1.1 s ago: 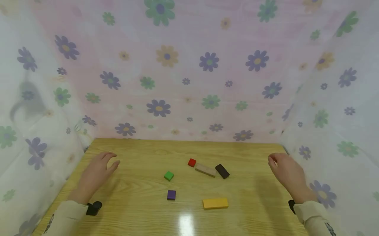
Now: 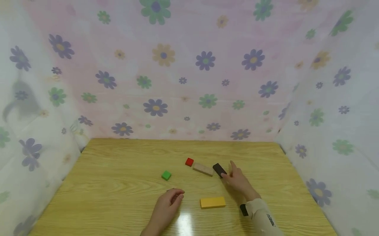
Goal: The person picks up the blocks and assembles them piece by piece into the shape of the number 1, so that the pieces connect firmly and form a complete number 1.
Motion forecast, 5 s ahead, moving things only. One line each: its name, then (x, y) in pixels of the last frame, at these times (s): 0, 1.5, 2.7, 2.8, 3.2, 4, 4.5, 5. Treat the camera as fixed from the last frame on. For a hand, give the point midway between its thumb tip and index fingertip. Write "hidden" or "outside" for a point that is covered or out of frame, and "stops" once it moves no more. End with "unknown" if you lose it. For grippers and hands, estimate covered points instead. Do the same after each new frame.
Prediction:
yellow rectangular block: (213, 203) (212, 204) (206, 202) (204, 203) stops
dark brown rectangular block: (220, 170) (220, 174) (212, 184) (210, 185) (207, 186) (204, 189) stops
left hand: (187, 195) (211, 206) (206, 204) stops
right hand: (231, 168) (222, 170) (214, 180) (214, 181) (210, 182) (205, 187) (205, 189) (205, 185)

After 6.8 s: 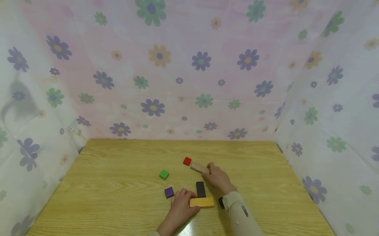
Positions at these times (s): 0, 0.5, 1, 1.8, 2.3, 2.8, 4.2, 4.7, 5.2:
right hand: (209, 172) (209, 178) (210, 175) (211, 169) (208, 169) (207, 168) (201, 171) stops

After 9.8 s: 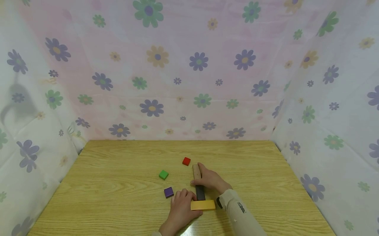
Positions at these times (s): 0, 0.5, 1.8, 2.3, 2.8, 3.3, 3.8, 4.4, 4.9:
right hand: (199, 172) (201, 168) (202, 162) (200, 160) (198, 158) (196, 157) (194, 158) (189, 161) (188, 162)

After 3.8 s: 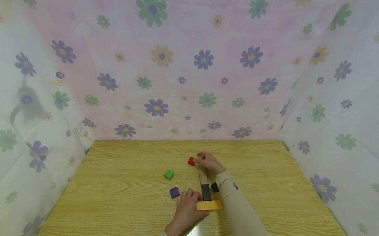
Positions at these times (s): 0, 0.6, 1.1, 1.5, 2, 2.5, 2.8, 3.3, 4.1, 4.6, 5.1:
small red square block: (191, 161) (192, 160) (192, 160) (193, 160) (193, 160) (195, 159) (199, 157) stops

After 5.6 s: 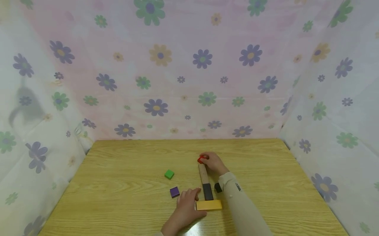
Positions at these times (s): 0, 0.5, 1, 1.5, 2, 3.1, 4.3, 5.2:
right hand: (204, 158) (204, 158) (204, 158) (204, 157) (204, 157) (204, 158) (209, 156) (216, 160)

